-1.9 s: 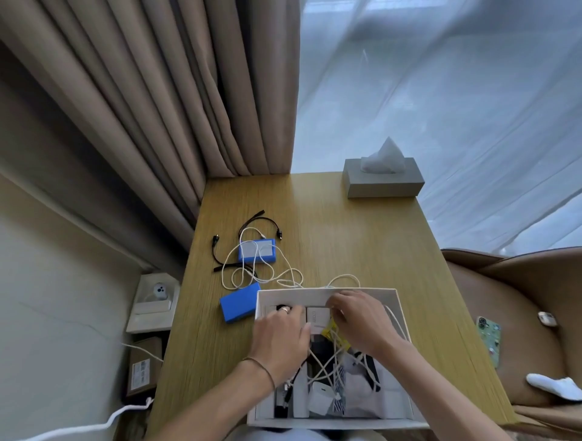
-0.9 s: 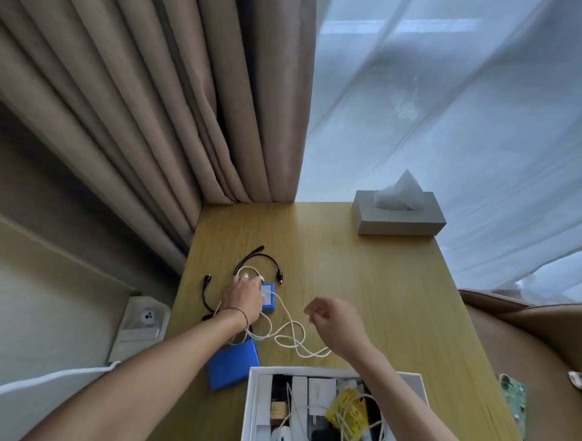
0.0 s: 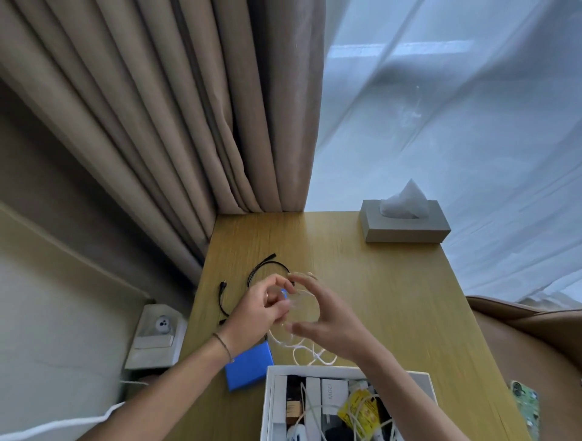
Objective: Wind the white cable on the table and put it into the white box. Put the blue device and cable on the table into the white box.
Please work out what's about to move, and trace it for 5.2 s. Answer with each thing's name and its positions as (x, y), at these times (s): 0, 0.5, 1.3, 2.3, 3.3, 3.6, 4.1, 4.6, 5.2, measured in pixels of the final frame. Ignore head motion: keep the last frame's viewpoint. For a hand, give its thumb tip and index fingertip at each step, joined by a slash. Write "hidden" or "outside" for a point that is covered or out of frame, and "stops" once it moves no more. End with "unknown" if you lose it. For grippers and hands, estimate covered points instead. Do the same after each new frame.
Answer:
white cable: (298, 338) (269, 321) (275, 348) (296, 342) (313, 420) (327, 433) outside outside outside
left hand: (288, 300)/(292, 295) (256, 250)/(258, 239) (218, 252)/(226, 280) (338, 358)/(327, 338) (292, 356)/(299, 401) (314, 396)/(305, 399) (315, 431)/(308, 431) (269, 415)/(286, 407) (258, 374)/(253, 345)
right hand: (284, 324)/(284, 277) (260, 340)/(252, 315) (296, 379)/(295, 380) (305, 314)/(302, 344) (312, 430)/(307, 393) (336, 434)/(328, 422) (368, 433)/(357, 417) (367, 397)/(350, 391) (305, 369)/(290, 362)

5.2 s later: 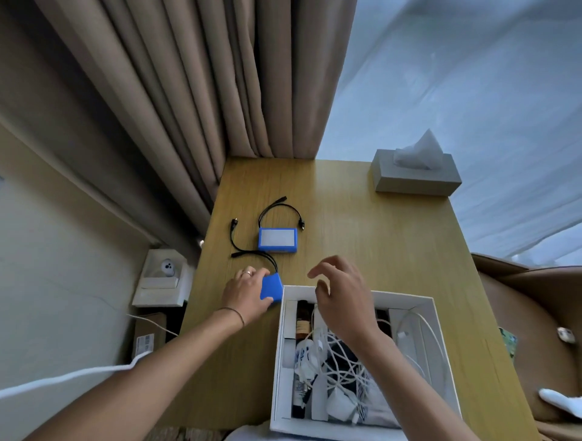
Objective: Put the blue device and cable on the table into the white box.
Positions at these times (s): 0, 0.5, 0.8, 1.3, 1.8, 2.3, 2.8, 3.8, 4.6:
blue battery pack with black cable: (267, 287) (270, 284) (256, 261) (230, 258) (314, 279) (355, 308) (351, 314) (353, 318) (353, 318)
left hand: (272, 296)/(267, 272) (278, 300)/(268, 272) (269, 271)/(257, 238) (200, 231)/(239, 222) (315, 304)/(304, 265) (352, 318)/(349, 315) (344, 319)/(336, 320) (314, 268)/(318, 271) (268, 248)/(277, 227)
right hand: (322, 283)/(308, 277) (327, 296)/(315, 289) (313, 269)/(299, 255) (266, 236)/(255, 218) (371, 289)/(364, 300) (376, 309)/(371, 322) (391, 341)/(383, 328) (365, 281)/(355, 281) (331, 256)/(320, 255)

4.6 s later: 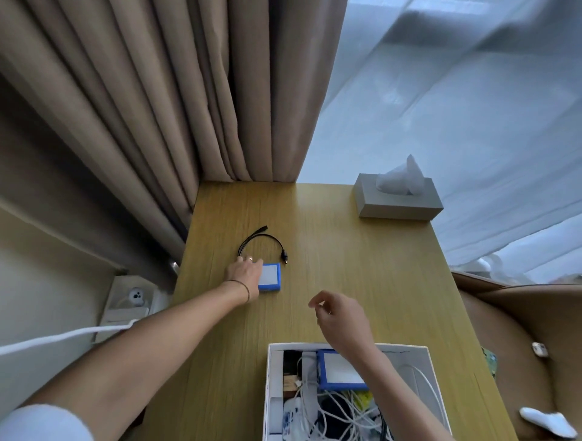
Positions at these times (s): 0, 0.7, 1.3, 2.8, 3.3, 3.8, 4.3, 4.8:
blue battery pack with black cable: (344, 369) (344, 369) (344, 369) (344, 369) (344, 369) (344, 369) (348, 358) (379, 359)
blue battery pack with black cable: (264, 276) (279, 286) (299, 358) outside outside outside outside outside
white box of items: (353, 400) (353, 400) (353, 400) (353, 400) (353, 400) (346, 424) (351, 408) (369, 406)
left hand: (249, 289)/(258, 264) (272, 309)/(274, 268) (239, 261)/(255, 272) (320, 371)/(322, 372) (312, 389)/(321, 372) (270, 404)/(253, 435) (270, 392)/(264, 423) (290, 361)/(276, 385)
right hand: (319, 306)/(307, 304) (296, 287)/(299, 274) (320, 340)/(311, 331) outside/(361, 436) (421, 405)/(425, 419) (433, 402)/outside (440, 391)/(460, 426) (481, 431)/outside

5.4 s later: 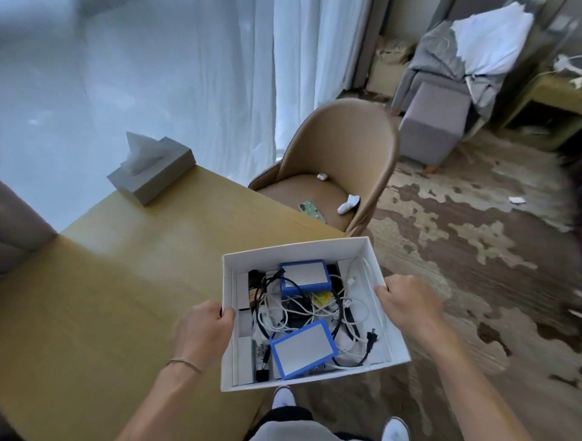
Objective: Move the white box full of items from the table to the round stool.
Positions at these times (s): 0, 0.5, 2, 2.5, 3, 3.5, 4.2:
blue battery pack with black cable: (305, 277) (447, 344) hidden hidden hidden hidden hidden
blue battery pack with black cable: (304, 349) (426, 427) outside hidden hidden hidden hidden
white box of items: (307, 313) (442, 386) hidden hidden hidden hidden hidden
left hand: (225, 306)/(214, 328) (347, 336)/(340, 353) outside unknown
right hand: (384, 285)/(398, 304) (548, 400)/(577, 436) unknown

